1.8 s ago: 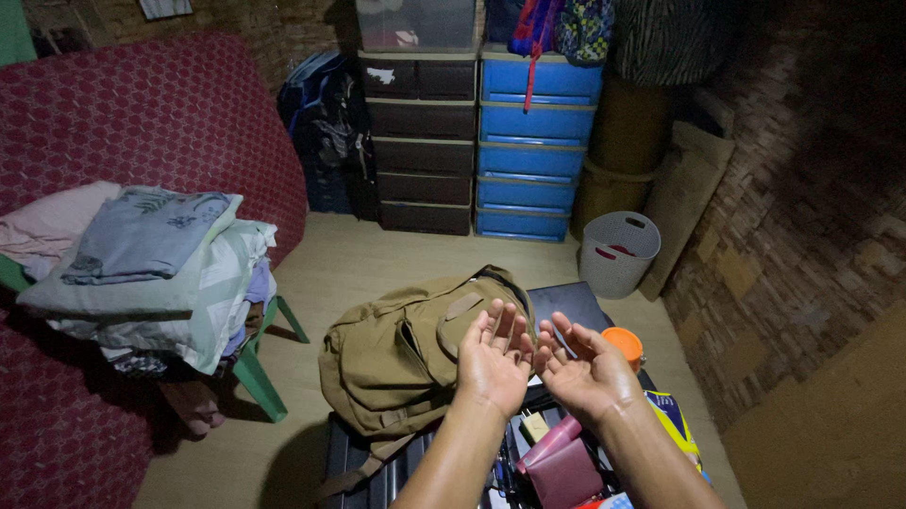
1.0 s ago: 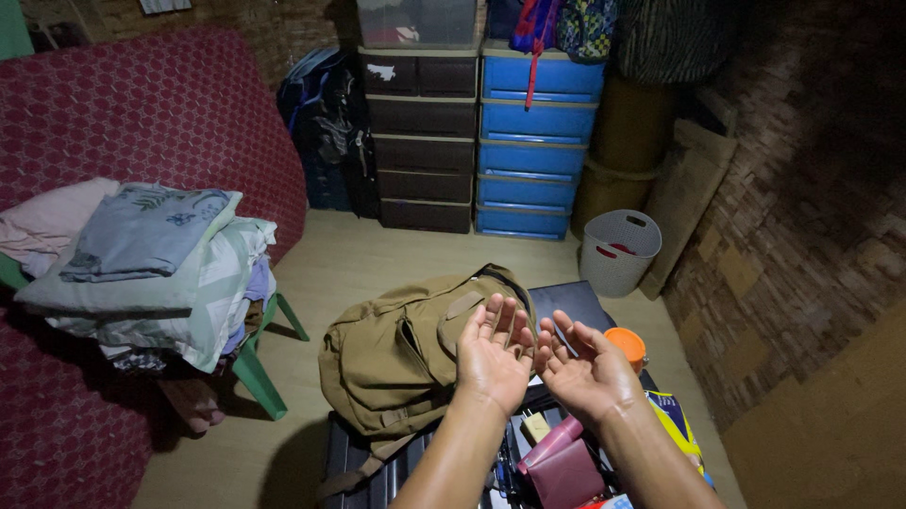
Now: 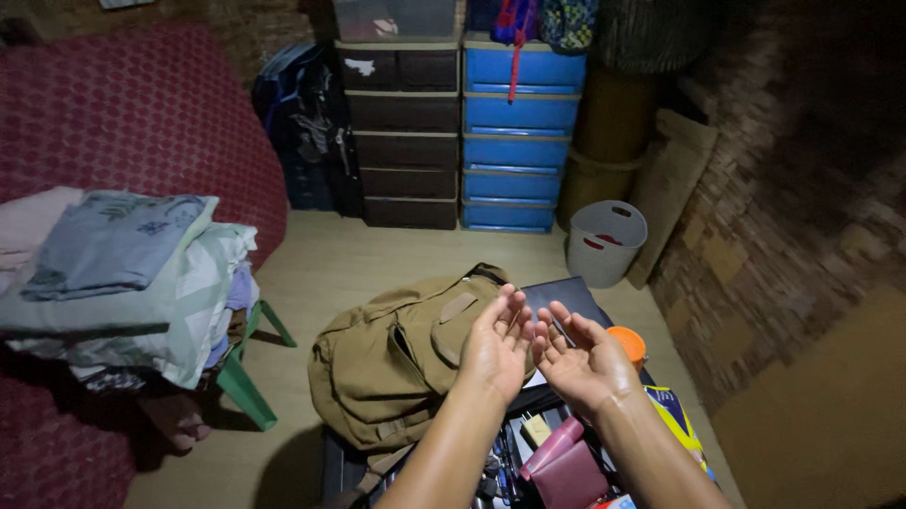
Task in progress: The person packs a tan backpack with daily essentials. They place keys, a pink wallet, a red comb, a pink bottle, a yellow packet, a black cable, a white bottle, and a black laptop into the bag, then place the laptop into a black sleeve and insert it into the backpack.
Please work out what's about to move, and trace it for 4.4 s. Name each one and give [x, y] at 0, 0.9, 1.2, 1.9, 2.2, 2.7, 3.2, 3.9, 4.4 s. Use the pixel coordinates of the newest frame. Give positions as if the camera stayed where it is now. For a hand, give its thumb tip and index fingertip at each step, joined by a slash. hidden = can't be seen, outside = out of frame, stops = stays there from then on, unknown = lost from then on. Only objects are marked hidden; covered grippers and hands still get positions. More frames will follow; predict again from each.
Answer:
tan backpack: [403, 356] [403, 356] [412, 350] [415, 340] [409, 331] [428, 291] [392, 288] [423, 371] [434, 388]
left hand: [502, 297]/[510, 287] [464, 349]/[460, 339] [457, 370]/[439, 354] [404, 276]/[407, 273] [396, 222]/[396, 210] [378, 127]/[383, 117] [326, 143]/[324, 132] [433, 334]/[420, 303] [367, 407]/[322, 398]
right hand: [575, 316]/[556, 308] [528, 323]/[516, 318] [522, 324]/[510, 325] [524, 337]/[524, 330] [520, 318]/[515, 313] [551, 299]/[555, 301] [495, 268]/[490, 272] [513, 349]/[492, 363] [585, 375]/[548, 388]

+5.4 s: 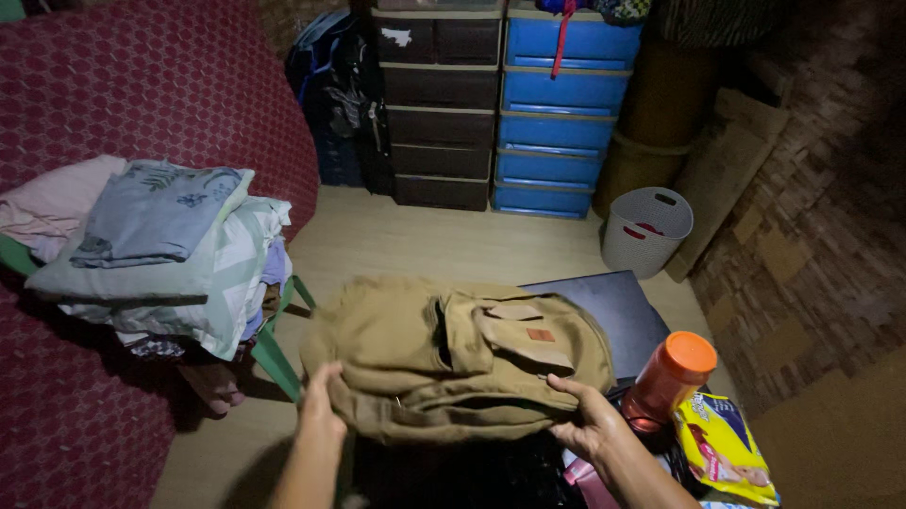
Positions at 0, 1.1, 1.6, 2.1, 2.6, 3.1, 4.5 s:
tan backpack: [453, 361] [470, 382] [469, 354] [454, 340] [428, 395] [427, 403] [464, 408]
left hand: [338, 362]/[344, 356] [445, 421]/[469, 420] [427, 336]/[426, 332] [382, 303]/[398, 303] [363, 377]/[351, 373] [490, 464]/[481, 429] [568, 485]/[582, 440]
right hand: [551, 376]/[536, 375] [517, 443]/[503, 440] [623, 383]/[571, 398] [591, 367]/[537, 384] [520, 462]/[523, 450] [517, 503]/[513, 488] [644, 477]/[634, 446]

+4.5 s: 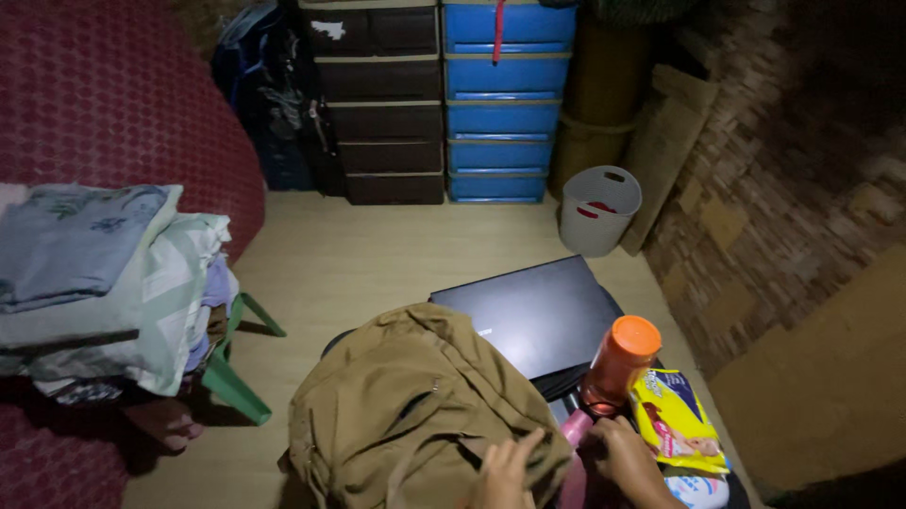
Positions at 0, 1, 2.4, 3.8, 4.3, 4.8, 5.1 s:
tan backpack: [418, 417] [403, 413] [397, 434] [386, 456] [379, 464] [386, 450] [388, 448]
dark sunglasses: hidden hidden [530, 397] [450, 458] [426, 428] hidden hidden
left hand: [527, 481]/[537, 434] [496, 465]/[498, 451] [497, 475]/[502, 479] [369, 410]/[403, 389] [375, 451]/[402, 411] [376, 444]/[405, 415] [384, 446]/[400, 415]
right hand: [600, 460]/[589, 432] [538, 436]/[534, 432] [535, 393]/[527, 382] [450, 451]/[436, 437] [422, 412]/[409, 421] [423, 405]/[408, 401] [429, 430]/[420, 428]

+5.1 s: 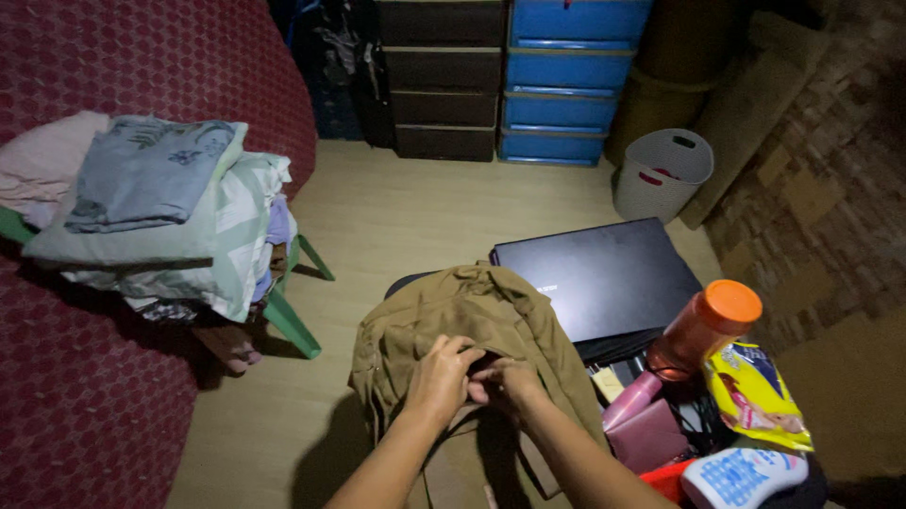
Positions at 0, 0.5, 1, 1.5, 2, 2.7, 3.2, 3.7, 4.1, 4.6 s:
tan backpack: [467, 382] [465, 381] [447, 384] [444, 383] [444, 381] [443, 382] [458, 387] [451, 395] stops
bunch of keys: hidden hidden hidden [579, 414] [579, 414] [582, 411] [585, 396] [588, 380] [593, 355] [641, 389]
left hand: [465, 379]/[481, 352] [523, 416]/[507, 367] [570, 432]/[504, 354] [533, 405]/[505, 363] [551, 382]/[547, 372] [570, 440]/[560, 399] [587, 426]/[581, 410] [578, 406]/[567, 368] [588, 365]/[578, 355] [645, 399]/[624, 383]
right hand: [493, 374]/[483, 371] [578, 404]/[594, 371] [558, 408]/[547, 402] [564, 442]/[558, 425] [567, 453]/[560, 439] [597, 442]/[592, 430] [555, 431]/[553, 411] [586, 364]/[589, 362] [607, 335]/[606, 335] [646, 359]/[630, 364]

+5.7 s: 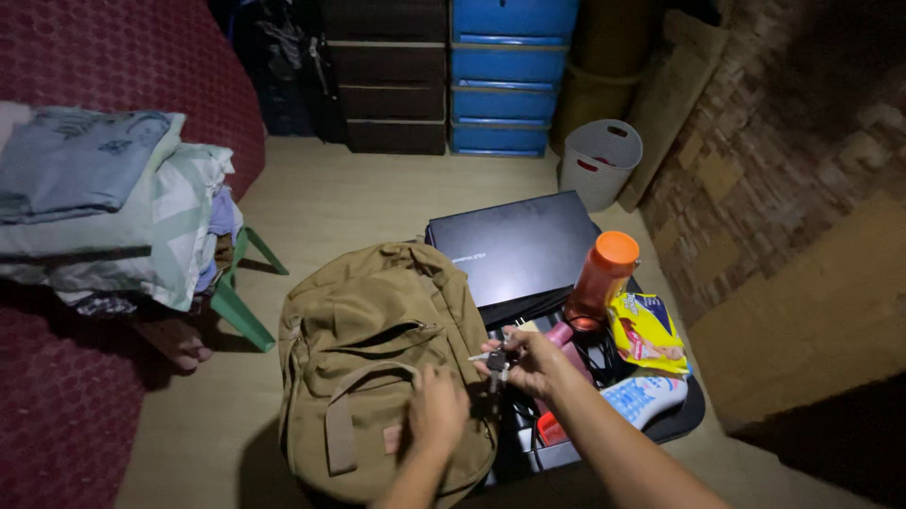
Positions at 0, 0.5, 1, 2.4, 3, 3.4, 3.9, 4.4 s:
bunch of keys: [495, 362] [454, 356] [425, 355] hidden hidden hidden hidden hidden
pink wallet: [569, 370] [569, 370] [569, 370] [569, 370] [569, 370] [556, 365] [550, 369] [533, 329]
left hand: [463, 393]/[450, 374] [394, 370]/[385, 331] [400, 333]/[419, 320] [385, 341]/[391, 320] [513, 371]/[514, 362] [540, 387]/[534, 362] [526, 378]/[530, 370] [510, 344]/[515, 338]
right hand: [508, 344]/[505, 328] [460, 336]/[458, 336] [423, 346]/[422, 337] [410, 335]/[407, 326] [525, 369]/[525, 355] [555, 386]/[555, 369] [556, 385]/[558, 369] [538, 347]/[542, 340]

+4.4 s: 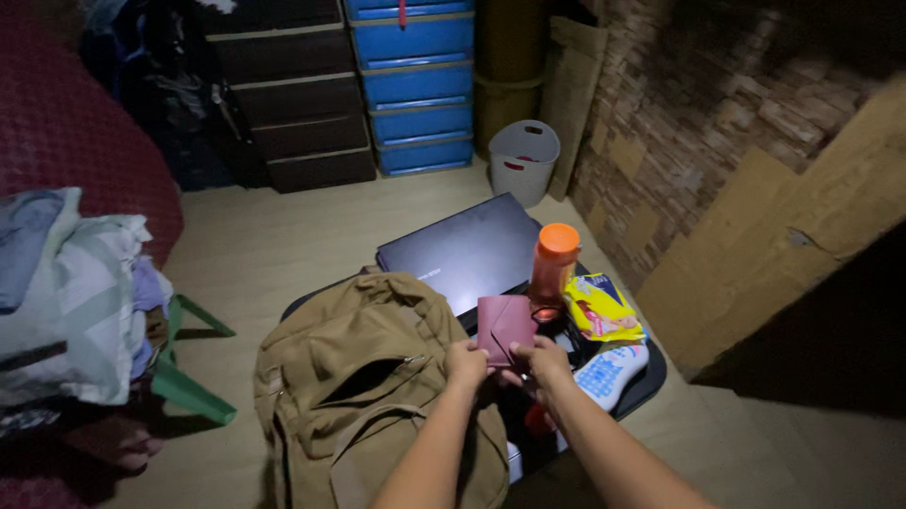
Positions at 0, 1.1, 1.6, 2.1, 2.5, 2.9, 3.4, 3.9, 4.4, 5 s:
tan backpack: [371, 393] [371, 393] [371, 393] [363, 411] [364, 407] [351, 403] [347, 404] [346, 402] [351, 402] [363, 398]
pink wallet: [505, 329] [390, 363] [389, 372] [401, 386] [395, 395] [379, 394] [387, 385] hidden hidden hidden
left hand: [486, 349]/[490, 343] [378, 354]/[385, 354] [375, 359]/[372, 365] [352, 391]/[357, 388] [345, 386]/[350, 369] [319, 382]/[335, 364] [320, 390]/[337, 368] [313, 407]/[333, 378] [330, 410]/[338, 406] [435, 392]/[436, 387]
right hand: [514, 345]/[516, 338] [398, 341]/[413, 304] [401, 356]/[400, 345] [414, 371]/[417, 363] [404, 382]/[407, 375] [391, 381]/[393, 376] [397, 375]/[395, 370] [367, 369]/[356, 370] [384, 380]/[380, 377] [466, 368]/[465, 358]

